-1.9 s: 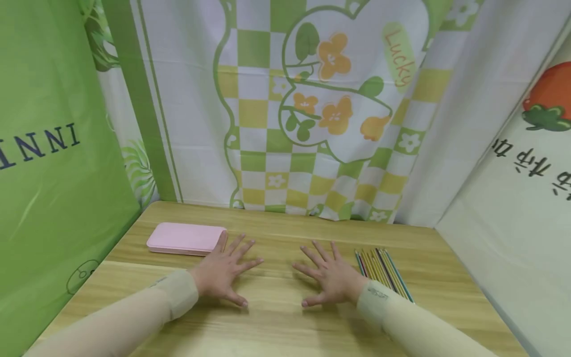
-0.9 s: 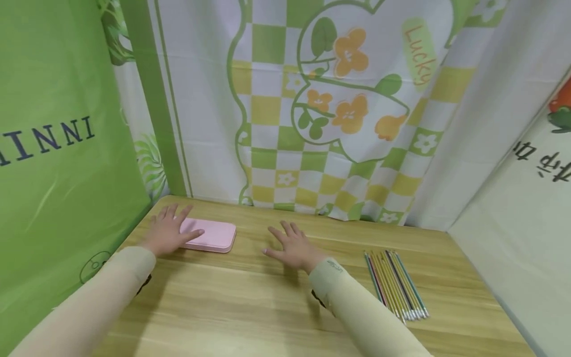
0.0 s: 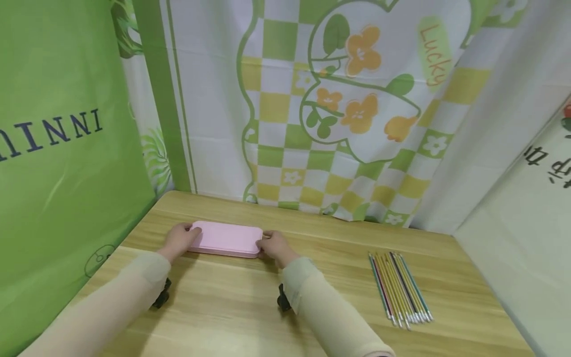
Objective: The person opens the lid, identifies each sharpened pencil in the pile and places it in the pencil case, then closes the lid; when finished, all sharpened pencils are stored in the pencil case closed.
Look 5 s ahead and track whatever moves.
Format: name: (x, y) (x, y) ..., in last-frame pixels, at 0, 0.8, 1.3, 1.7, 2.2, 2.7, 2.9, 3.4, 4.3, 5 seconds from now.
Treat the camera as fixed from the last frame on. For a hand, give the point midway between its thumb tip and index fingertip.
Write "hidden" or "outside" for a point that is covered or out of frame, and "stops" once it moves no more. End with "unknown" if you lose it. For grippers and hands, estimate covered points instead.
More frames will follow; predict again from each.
pink pencil case: (226, 240) (277, 257) (286, 263) (291, 264) (294, 261) (293, 260) (292, 264) (289, 260) (296, 260) (298, 261)
left hand: (200, 226) (254, 253) (262, 257) (265, 259) (268, 255) (267, 256) (266, 257) (264, 255) (269, 264) (275, 262)
right hand: (264, 237) (317, 255) unknown

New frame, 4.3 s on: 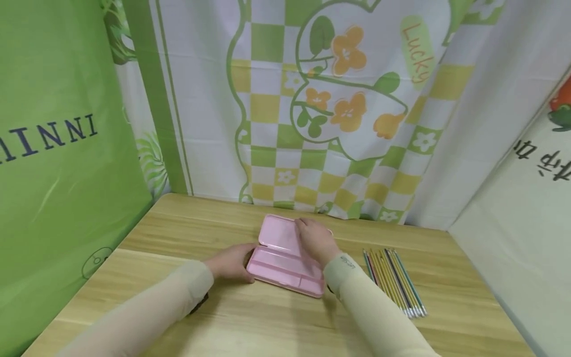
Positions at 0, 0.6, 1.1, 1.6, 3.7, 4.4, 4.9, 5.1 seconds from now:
teal pencil: (410, 281) (410, 281) (410, 281) hidden hidden (323, 240) (291, 253) (288, 260)
right hand: (300, 223) (300, 224) (320, 225) (357, 223) unknown

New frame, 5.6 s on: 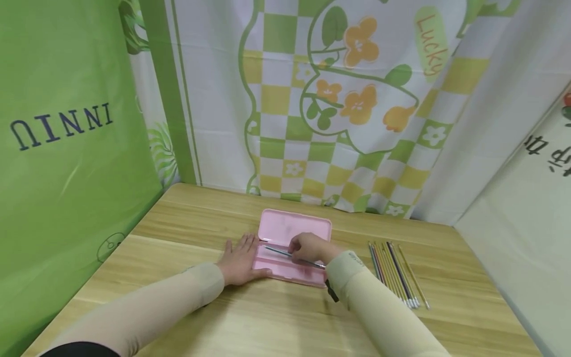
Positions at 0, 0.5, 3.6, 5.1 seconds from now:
yellow pencil: (412, 276) (412, 276) (397, 259) (296, 240)
right hand: (296, 256) (297, 258) (392, 245) (291, 236)

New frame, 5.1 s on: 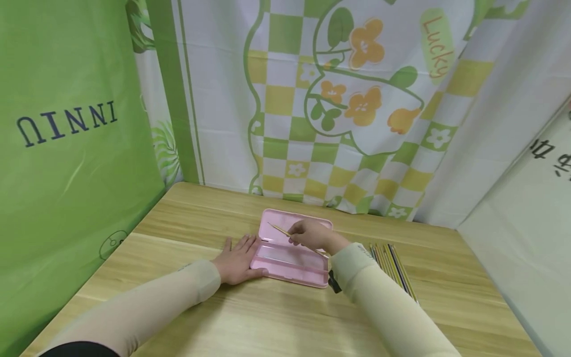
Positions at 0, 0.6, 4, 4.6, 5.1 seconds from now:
yellow pencil: (299, 241) (292, 252) (294, 261) stops
yellow pencil: (405, 275) (405, 275) (396, 250) (346, 234) (309, 233)
right hand: (293, 237) (289, 252) (397, 250) (345, 228) (310, 233)

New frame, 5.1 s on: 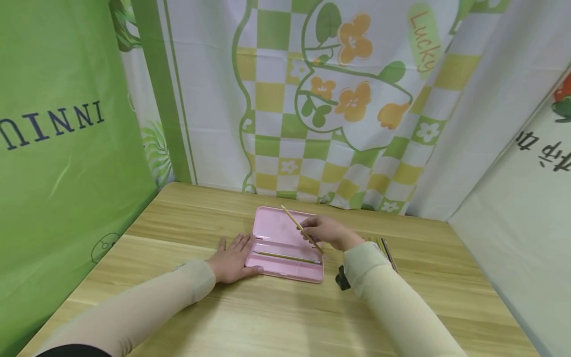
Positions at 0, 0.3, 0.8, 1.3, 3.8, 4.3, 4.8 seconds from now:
yellow pencil: (302, 230) (292, 237) (291, 247) (288, 255) stops
yellow pencil: hidden hidden hidden hidden (396, 270) (388, 255) (380, 241)
right hand: (304, 230) (292, 236) (291, 245) (291, 251) (399, 266) unknown

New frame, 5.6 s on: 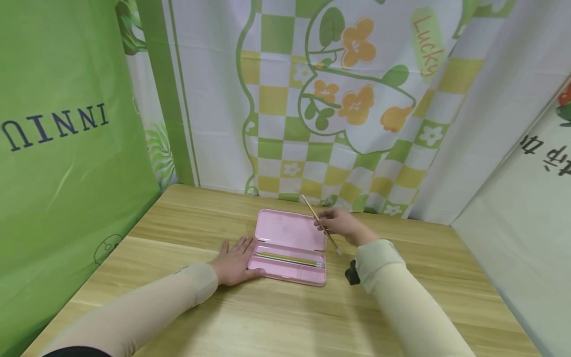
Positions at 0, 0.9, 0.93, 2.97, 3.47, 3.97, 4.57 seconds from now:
yellow pencil: (321, 224) (294, 248) (294, 248) (290, 252) stops
teal pencil: (374, 271) (374, 271) (374, 271) (374, 271) hidden hidden (341, 239)
right hand: (320, 220) (292, 246) (292, 247) (376, 258) (373, 254) unknown

